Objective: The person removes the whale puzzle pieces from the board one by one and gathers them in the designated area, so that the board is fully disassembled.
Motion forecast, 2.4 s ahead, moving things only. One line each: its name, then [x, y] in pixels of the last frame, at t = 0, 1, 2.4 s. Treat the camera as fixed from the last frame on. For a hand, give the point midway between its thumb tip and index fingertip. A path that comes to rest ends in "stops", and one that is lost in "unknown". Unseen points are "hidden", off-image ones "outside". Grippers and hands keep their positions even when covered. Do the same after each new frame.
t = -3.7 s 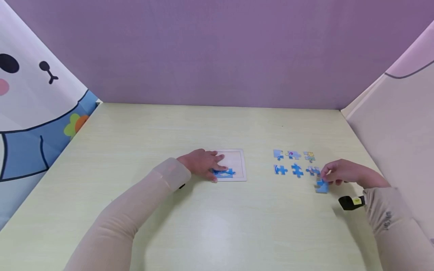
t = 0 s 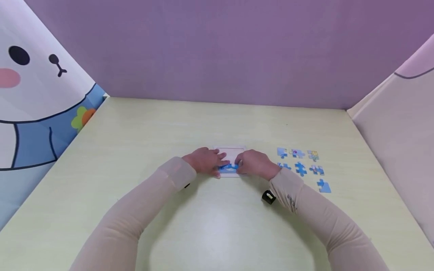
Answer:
blue and white edge puzzle piece: [232, 169] [231, 167] [274, 169]
right hand: [235, 169] [235, 167] [280, 169]

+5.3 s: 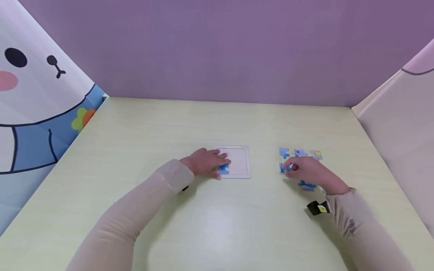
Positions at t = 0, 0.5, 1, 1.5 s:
right hand: [283, 173] [246, 170] [227, 169] [226, 171]

